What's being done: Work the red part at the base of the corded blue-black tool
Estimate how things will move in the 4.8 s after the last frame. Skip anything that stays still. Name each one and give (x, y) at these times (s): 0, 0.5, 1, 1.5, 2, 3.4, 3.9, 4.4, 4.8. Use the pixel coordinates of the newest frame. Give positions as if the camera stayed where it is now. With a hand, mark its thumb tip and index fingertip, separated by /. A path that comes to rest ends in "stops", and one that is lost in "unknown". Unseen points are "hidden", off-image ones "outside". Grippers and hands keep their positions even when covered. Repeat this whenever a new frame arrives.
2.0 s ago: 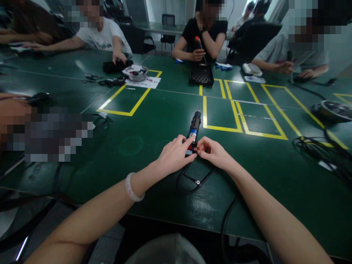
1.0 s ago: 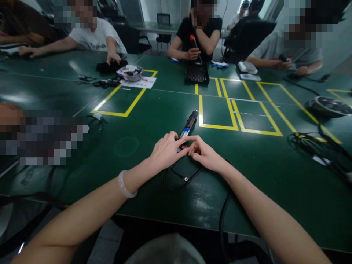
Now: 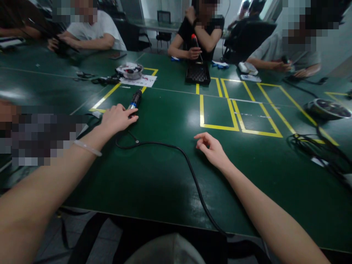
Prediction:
corded blue-black electric screwdriver: (133, 107) (128, 103) (131, 106) (153, 121) (186, 132) stops
left hand: (139, 116)/(136, 110) (136, 114)/(133, 107) (140, 117)/(136, 109) (161, 134)/(158, 125) (190, 149)/(190, 140) (192, 155)/(193, 138) (192, 155)/(193, 139) (194, 154)/(195, 138) (193, 151)/(193, 139)
right hand: (200, 145)/(195, 140) (198, 145)/(195, 142) (197, 146)/(194, 143) (195, 147)/(190, 145) (191, 148)/(191, 146) (197, 148)/(198, 148) (195, 149)/(198, 148) (194, 148)/(195, 142) (197, 152)/(191, 137)

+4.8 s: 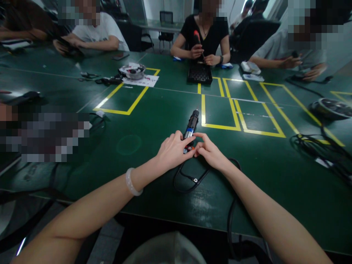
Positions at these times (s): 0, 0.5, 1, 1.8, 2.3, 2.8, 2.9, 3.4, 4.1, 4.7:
corded blue-black electric screwdriver: (189, 132) (166, 124) (136, 109) (123, 101) (135, 108) (169, 122) (175, 124) (188, 130) stops
left hand: (194, 150)/(194, 138) (169, 139)/(169, 128) (141, 121)/(139, 112) (129, 112)/(124, 105) (143, 122)/(137, 115) (176, 138)/(172, 129) (183, 140)/(179, 131) (194, 147)/(191, 137) (193, 152)/(193, 137) (193, 153)/(194, 138)
right hand: (199, 151)/(192, 137) (202, 145)/(197, 133) (202, 145)/(197, 137) (200, 146)/(194, 140) (199, 146)/(194, 141) (196, 149)/(190, 145) (195, 149)/(191, 145) (194, 145)/(195, 145) (195, 145)/(197, 143) (196, 147)/(197, 145)

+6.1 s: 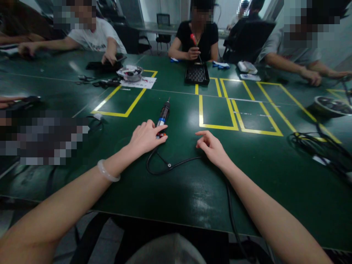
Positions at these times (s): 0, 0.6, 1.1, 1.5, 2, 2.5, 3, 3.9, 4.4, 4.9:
corded blue-black electric screwdriver: (162, 122) (125, 104) (122, 103) (125, 106) (144, 117) (176, 130) (183, 133) (184, 133) (184, 133) (167, 129)
left hand: (167, 136)/(166, 125) (133, 113)/(126, 106) (133, 113)/(124, 107) (135, 114)/(128, 110) (154, 128)/(148, 120) (186, 146)/(182, 135) (194, 154)/(189, 137) (194, 152)/(190, 136) (192, 151)/(190, 137) (173, 143)/(173, 130)
right hand: (198, 142)/(196, 136) (198, 143)/(194, 141) (197, 144)/(193, 143) (197, 144)/(192, 144) (195, 145)/(190, 145) (188, 148)/(188, 143) (193, 148)/(194, 146) (191, 148)/(193, 145) (195, 143)/(190, 139) (198, 141)/(194, 137)

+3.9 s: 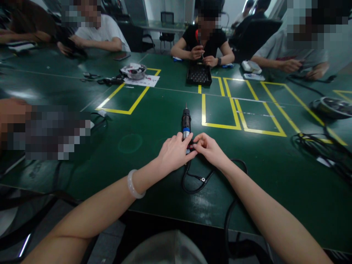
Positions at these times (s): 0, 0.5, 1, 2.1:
corded blue-black electric screwdriver: (186, 131) (186, 131) (170, 127) (128, 101)
left hand: (196, 150)/(193, 134) (194, 149)/(192, 136) (175, 141)/(175, 128) (134, 110)/(131, 103)
right hand: (193, 145)/(195, 143) (198, 141)/(192, 137) (200, 139)/(196, 135) (199, 139)/(195, 139)

